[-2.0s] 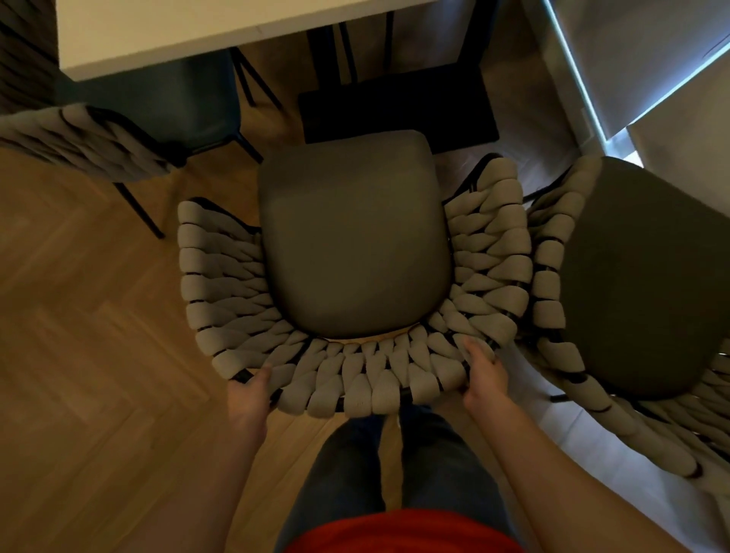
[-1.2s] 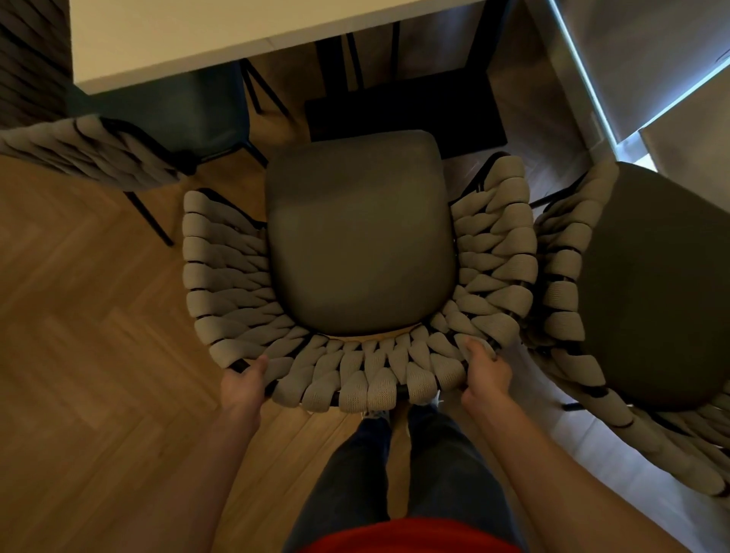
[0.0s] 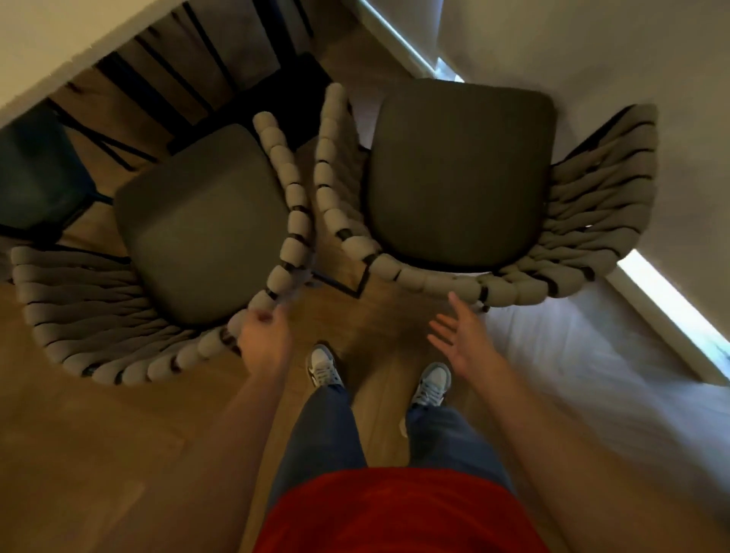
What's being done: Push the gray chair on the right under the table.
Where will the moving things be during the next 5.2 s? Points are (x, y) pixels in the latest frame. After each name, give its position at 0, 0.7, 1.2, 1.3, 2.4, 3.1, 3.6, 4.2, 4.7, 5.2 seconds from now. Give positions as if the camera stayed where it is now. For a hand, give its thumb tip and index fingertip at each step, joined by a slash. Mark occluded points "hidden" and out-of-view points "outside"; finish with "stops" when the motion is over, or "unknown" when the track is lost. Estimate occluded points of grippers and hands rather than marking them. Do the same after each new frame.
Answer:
woven chair with gray seat: (459, 200) (454, 195) (453, 192) (454, 191) (466, 195) (434, 125) (448, 111) (436, 113) (408, 86) (395, 76)
left hand: (277, 306)/(277, 318) (360, 225)/(339, 243) (353, 227)/(340, 240) (353, 225)/(339, 239) (438, 272)/(427, 290) (420, 179)/(421, 196) (527, 165)/(485, 150) (515, 170)/(486, 162) (482, 130)/(456, 123) (471, 106)/(446, 103)
right hand: (446, 296)/(449, 304) (536, 260)/(530, 267) (551, 247)/(530, 260) (545, 252)/(527, 259) (614, 210)/(605, 221) (567, 92)/(564, 111) (581, 124)/(559, 103) (557, 140)/(544, 125) (522, 94)/(508, 83) (510, 67)/(492, 69)

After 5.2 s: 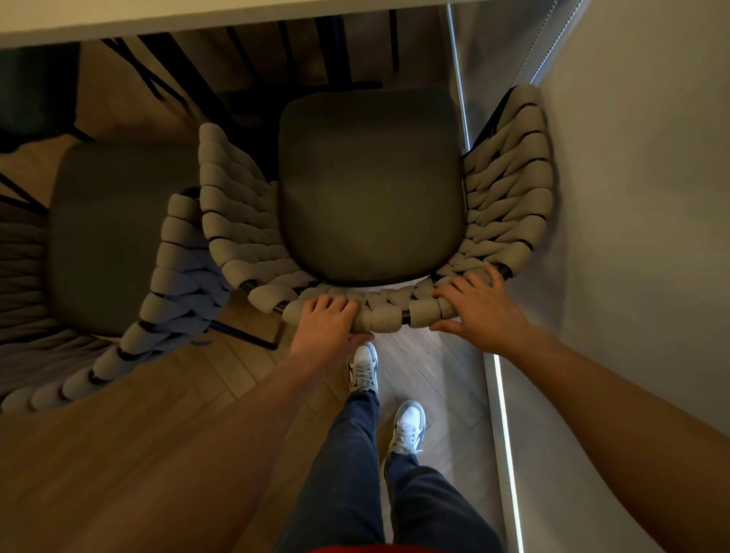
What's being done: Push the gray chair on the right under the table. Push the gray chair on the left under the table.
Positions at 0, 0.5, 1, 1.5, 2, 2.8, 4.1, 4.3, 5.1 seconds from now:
left hand: (372, 333)/(359, 306) (264, 274)/(238, 285) (267, 283)/(245, 285) (263, 331)/(269, 337) (136, 442)/(157, 443) outside outside outside outside
right hand: (430, 325)/(435, 296) (461, 263)/(490, 275) (464, 281)/(482, 276) (423, 320)/(436, 313) (284, 426)/(296, 417) (66, 354)/(121, 364) (88, 343)/(113, 349) (87, 345)/(118, 352) (72, 344)/(107, 348)

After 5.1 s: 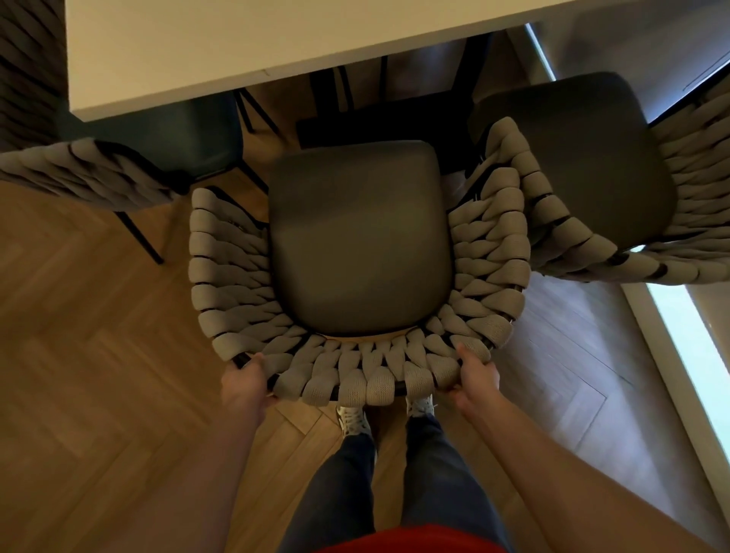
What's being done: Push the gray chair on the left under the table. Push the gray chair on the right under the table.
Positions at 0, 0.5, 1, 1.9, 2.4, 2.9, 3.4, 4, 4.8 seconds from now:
woven chair with gray seat: (362, 268) (347, 242) (351, 241) (356, 249) (351, 242) stops
woven chair with gray seat: (599, 180) (599, 180) (599, 180) (599, 180) (599, 180) (599, 180) (599, 180) (611, 179) (644, 172)
left hand: (261, 354)/(256, 353) (262, 327)/(254, 334) (263, 327)/(255, 331) (270, 337)/(265, 338) (271, 344)/(269, 354) (436, 341)/(438, 347) (654, 311)/(641, 310) outside/(708, 251) outside/(711, 262)
right hand: (453, 345)/(461, 347) (447, 293)/(453, 300) (448, 296)/(455, 301) (459, 307)/(460, 309) (479, 320)/(492, 314) (567, 341)/(571, 324) outside outside outside

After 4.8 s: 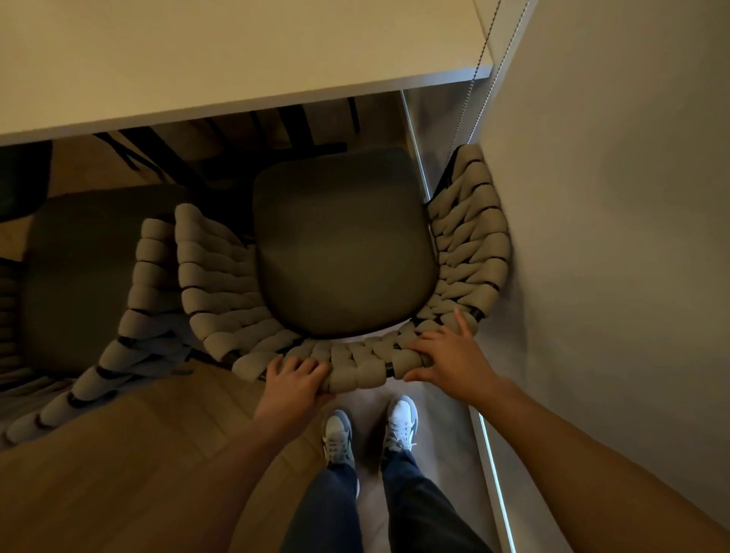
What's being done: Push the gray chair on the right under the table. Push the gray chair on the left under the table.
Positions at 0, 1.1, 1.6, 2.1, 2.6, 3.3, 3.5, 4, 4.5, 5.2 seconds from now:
left hand: (332, 395)/(327, 377) (343, 394)/(344, 366) (337, 373)/(323, 345) (267, 353)/(233, 351) (268, 354)/(237, 350) (255, 362)/(229, 357) (224, 383)/(230, 386) (24, 483)/(47, 486) outside outside
right hand: (400, 374)/(401, 342) (412, 381)/(411, 345) (429, 340)/(459, 302) (475, 319)/(476, 311) (475, 320)/(477, 312) (460, 335)/(468, 329) (418, 362)/(425, 359) (201, 437)/(224, 426) (88, 365)/(133, 362) (64, 384)/(113, 382)

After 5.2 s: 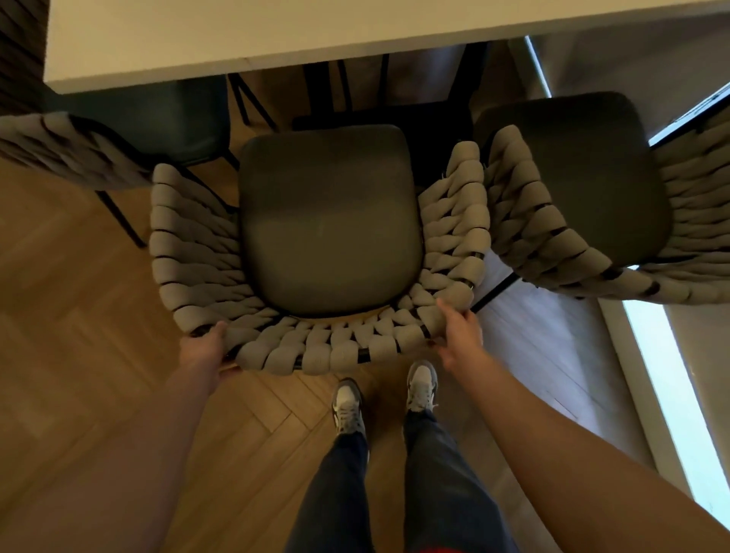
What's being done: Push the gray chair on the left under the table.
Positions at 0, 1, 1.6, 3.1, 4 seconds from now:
woven chair with gray seat: (328, 245) (339, 247) (352, 247) (349, 240) (355, 222)
left hand: (225, 320)/(214, 328) (262, 333)/(249, 337) (271, 328)/(261, 331) (268, 321)/(253, 324) (230, 319)/(228, 332)
right hand: (436, 298)/(449, 302) (453, 295)/(470, 291) (466, 301)/(481, 296) (463, 287)/(478, 282) (456, 268)/(469, 258)

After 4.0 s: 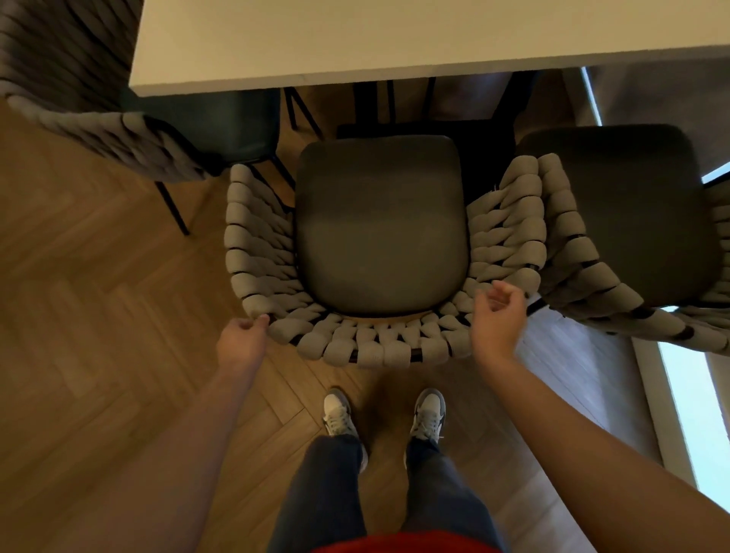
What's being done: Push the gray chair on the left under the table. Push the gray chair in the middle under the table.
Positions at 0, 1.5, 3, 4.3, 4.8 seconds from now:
woven chair with teal seat: (182, 123) (182, 123) (192, 114) (201, 105) (200, 102)
left hand: (263, 313)/(259, 324) outside outside/(27, 0) outside outside
right hand: (481, 290)/(495, 282) outside/(10, 144) (23, 63)/(38, 75) (43, 70)/(57, 92) (42, 69)/(45, 79)

